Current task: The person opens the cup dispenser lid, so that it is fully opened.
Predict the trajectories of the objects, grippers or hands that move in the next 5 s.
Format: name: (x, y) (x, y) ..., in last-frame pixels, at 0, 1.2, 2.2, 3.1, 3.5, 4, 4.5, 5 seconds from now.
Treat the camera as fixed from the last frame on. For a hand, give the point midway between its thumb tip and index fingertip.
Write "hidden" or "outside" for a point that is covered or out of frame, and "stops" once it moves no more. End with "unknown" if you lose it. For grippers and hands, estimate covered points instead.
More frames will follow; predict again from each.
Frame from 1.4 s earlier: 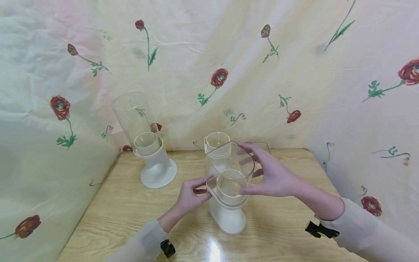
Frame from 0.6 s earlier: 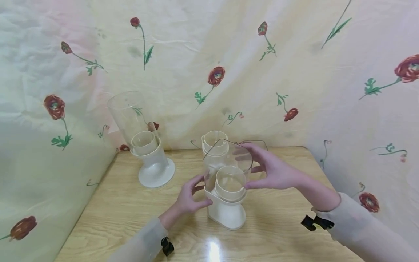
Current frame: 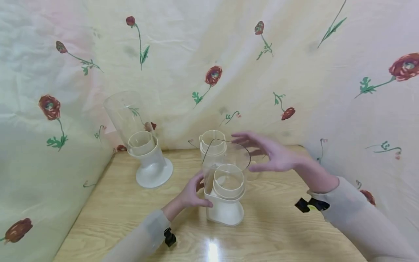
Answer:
right hand: (245, 153) (220, 158) (220, 158) (229, 156) (234, 157) (235, 159) (234, 165) (236, 170)

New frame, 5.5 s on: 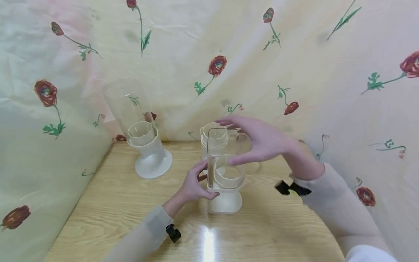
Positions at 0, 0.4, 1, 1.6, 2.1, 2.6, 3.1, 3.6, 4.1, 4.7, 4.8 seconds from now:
white dispenser base with D-shaped collar: (226, 186) (225, 187) (225, 187) (225, 187) (225, 187) (223, 189) (221, 190) (218, 190) (212, 189) (206, 190) (206, 190)
clear D-shaped dispenser cover: (228, 156) (228, 157) (229, 156) (231, 153) (240, 146) (260, 139) (277, 128) (285, 125) (287, 125) (289, 128) (289, 129)
left hand: (224, 176) (222, 175) (223, 175) (223, 175) (222, 176) (217, 179) (214, 184) (210, 181) (205, 176) (202, 172) (202, 173)
right hand: (228, 142) (221, 152) (223, 154) (225, 150) (239, 139) (258, 127) (277, 106) (285, 105) (291, 107) (291, 112) (291, 112)

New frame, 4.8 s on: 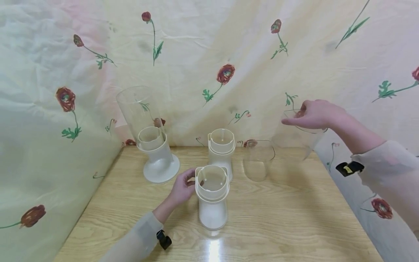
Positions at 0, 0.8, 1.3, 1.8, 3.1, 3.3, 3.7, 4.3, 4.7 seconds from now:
white dispenser base with D-shaped collar: (213, 196) (196, 184) (192, 177) (191, 171) (191, 162) (191, 161) (192, 159) stops
clear D-shaped dispenser cover: (297, 135) (298, 141) (300, 144) (298, 147) (292, 157) (291, 158) (290, 159) (287, 158) (286, 158)
left hand: (209, 178) (195, 172) (192, 166) (191, 161) (188, 153) (189, 150) (190, 147) stops
right hand: (299, 118) (298, 123) (305, 125) (305, 130) (297, 142) (296, 142) (295, 143) (292, 144) (291, 144)

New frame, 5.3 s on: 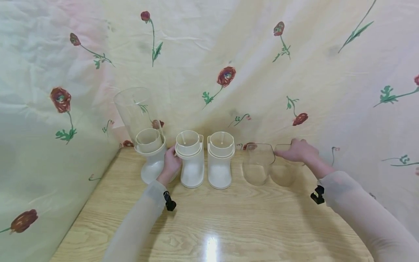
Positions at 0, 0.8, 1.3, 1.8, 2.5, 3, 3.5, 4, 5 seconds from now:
white dispenser base with D-shaped collar: (191, 159) (191, 163) (192, 167) stops
clear D-shaped dispenser cover: (287, 164) (297, 173) stops
white dispenser base with round foot: (153, 156) (153, 156) (153, 156) (153, 156) (153, 156) (155, 158) (155, 159) (155, 164) (160, 184)
tall clear cylindrical dispenser cover: (139, 117) (139, 117) (139, 117) (139, 117) (139, 117) (139, 117) (140, 118) (141, 121) (149, 130)
left hand: (189, 149) (189, 148) (185, 151) (170, 160) (151, 155) (152, 151) (150, 153) (150, 155) (154, 172)
right hand: (292, 149) (291, 125) (263, 116) (238, 113) (197, 112) (170, 110) (156, 113) (157, 116) (168, 130)

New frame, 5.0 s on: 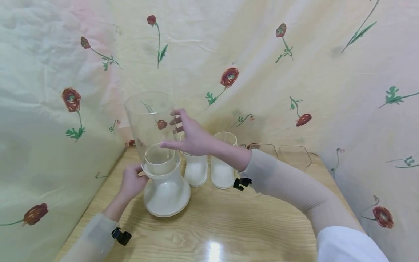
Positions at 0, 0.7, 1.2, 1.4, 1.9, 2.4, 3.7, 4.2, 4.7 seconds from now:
white dispenser base with round foot: (164, 181) (197, 195) (223, 197) (227, 198) (231, 202) stops
tall clear cylindrical dispenser cover: (154, 130) (196, 141) (226, 147) (234, 150) (239, 155) (237, 158) stops
left hand: (158, 171) (191, 181) (217, 183) (223, 183) (227, 185) (226, 186) (226, 189) stops
right hand: (173, 129) (215, 145) (244, 152) (252, 154) (257, 160) (255, 165) (253, 169) (252, 175) (256, 183)

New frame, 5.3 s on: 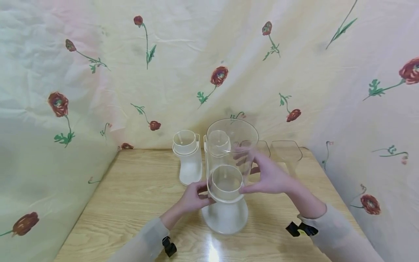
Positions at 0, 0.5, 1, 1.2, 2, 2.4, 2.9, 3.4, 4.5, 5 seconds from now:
left hand: (223, 192) (222, 192) (220, 195) (221, 197) (223, 201) (223, 198) (225, 195) stops
right hand: (248, 179) (250, 178) (248, 178) (243, 171) (244, 170) (245, 178) (243, 174) (238, 131) (227, 136) (225, 143)

